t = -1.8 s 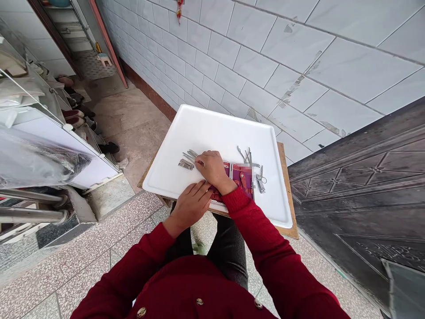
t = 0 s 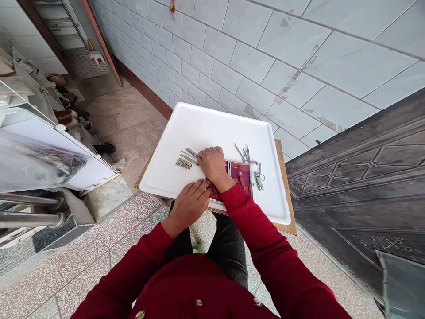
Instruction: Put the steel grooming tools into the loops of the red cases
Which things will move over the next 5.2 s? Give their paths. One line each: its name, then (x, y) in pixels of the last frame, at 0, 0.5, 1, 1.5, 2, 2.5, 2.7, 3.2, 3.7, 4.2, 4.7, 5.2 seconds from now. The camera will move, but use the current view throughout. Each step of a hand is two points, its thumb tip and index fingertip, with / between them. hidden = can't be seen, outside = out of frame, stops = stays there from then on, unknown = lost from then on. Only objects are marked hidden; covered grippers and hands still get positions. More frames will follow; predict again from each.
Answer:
thin steel manicure pick: hidden hidden hidden hidden hidden (207, 151) (208, 154) (209, 164) stops
right hand: (200, 155)/(200, 160) (201, 155)/(200, 159) (202, 152)/(201, 156) (198, 154)/(198, 158) (198, 152)/(198, 155) (210, 159)/(206, 148) (213, 161)/(207, 148) (215, 164)/(211, 151) (214, 165)/(210, 153) (216, 161)/(210, 155) (217, 162)/(209, 159) (213, 160)/(210, 159)

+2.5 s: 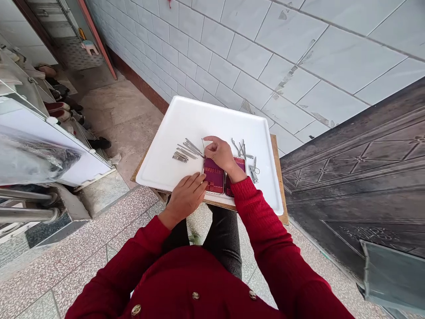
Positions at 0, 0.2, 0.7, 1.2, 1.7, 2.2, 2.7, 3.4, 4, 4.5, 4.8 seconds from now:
thin steel manicure pick: (203, 145) (205, 148) (205, 158) (206, 159) (206, 159) (206, 158) (206, 158) (211, 155) (206, 159) stops
left hand: (204, 191)/(208, 183) (204, 190)/(208, 184) (203, 191)/(209, 184) (203, 191)/(209, 184) (203, 191)/(209, 184) (203, 191)/(208, 184) (203, 191)/(209, 184) (204, 191)/(208, 184) (202, 178)/(205, 170) (208, 171)/(209, 177) (204, 170)/(202, 176)
right hand: (207, 152)/(202, 142) (209, 155)/(204, 142) (211, 158)/(207, 145) (211, 159)/(207, 147) (213, 155)/(206, 150) (213, 156)/(205, 153) (209, 154)/(207, 153) (212, 148)/(212, 145) (210, 154)/(211, 149) (207, 159)/(206, 153) (204, 157)/(207, 160)

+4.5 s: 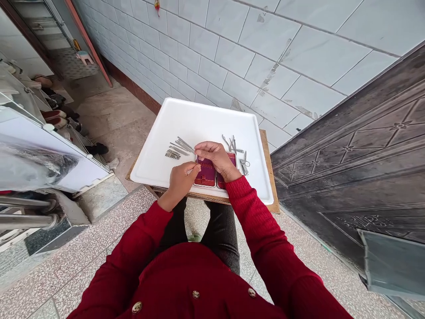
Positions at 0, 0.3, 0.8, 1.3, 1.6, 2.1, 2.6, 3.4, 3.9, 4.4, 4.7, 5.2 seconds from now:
left hand: (198, 166)/(200, 171) (195, 165)/(194, 171) (198, 184)/(199, 179) stops
right hand: (196, 153)/(196, 149) (193, 152)/(197, 155) (205, 145)/(206, 148) (205, 146)/(207, 149) (205, 147)/(205, 150) (202, 150)/(202, 147) (203, 150)/(198, 150) (202, 153)/(198, 155) (202, 152)/(198, 153) (194, 153)/(189, 154) (191, 151)/(186, 154) (186, 151)/(183, 154)

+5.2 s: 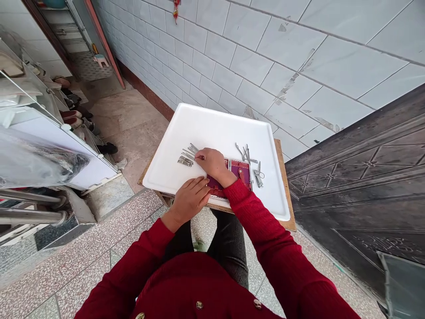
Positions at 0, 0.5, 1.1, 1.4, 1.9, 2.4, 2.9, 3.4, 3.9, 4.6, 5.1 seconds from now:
slim steel cuticle pusher: (190, 152) (190, 152) (190, 152) (190, 152) (194, 152) (198, 152) (202, 152) (209, 155) (213, 160) (212, 162) (211, 165)
right hand: (199, 158)/(196, 161) (204, 149)/(201, 152) (202, 151)/(200, 154) (200, 154)/(198, 158) (194, 152)/(195, 156) (195, 153)/(196, 153) (197, 150)/(202, 150) (209, 161)/(206, 147) (216, 159)/(213, 150) (218, 157)/(211, 155) (217, 159)/(210, 158)

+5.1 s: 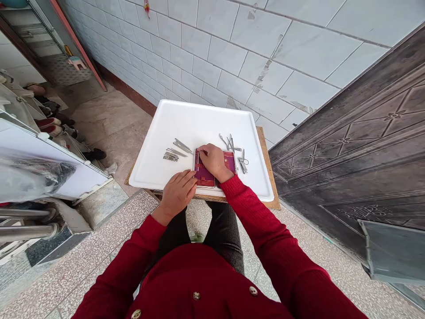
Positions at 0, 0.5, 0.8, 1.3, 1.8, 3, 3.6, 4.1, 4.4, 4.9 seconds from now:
flat steel manicure tool: (177, 152) (177, 152) (177, 152) (177, 152) (177, 152) (177, 152) (177, 152) (175, 152) (176, 147) (201, 153)
right hand: (202, 151)/(195, 152) (201, 153)/(196, 153) (199, 152)/(194, 152) (182, 152)/(180, 157) (196, 144)/(193, 147) (194, 145)/(191, 148) (182, 149)/(180, 154) (179, 150)/(176, 151) (178, 151)/(176, 152) (198, 150)/(197, 142)

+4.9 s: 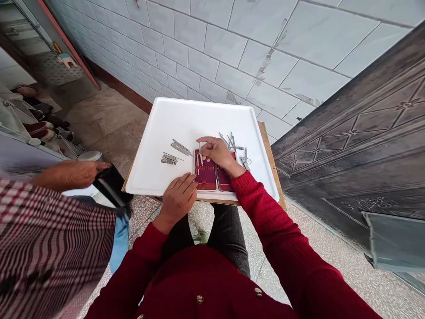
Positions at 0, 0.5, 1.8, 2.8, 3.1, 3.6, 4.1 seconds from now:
right hand: (198, 152)/(197, 143) (199, 153)/(197, 146) (203, 152)/(196, 153) (185, 148)/(183, 152) (182, 148)/(181, 151) (182, 148)/(182, 150) (184, 149)/(184, 150)

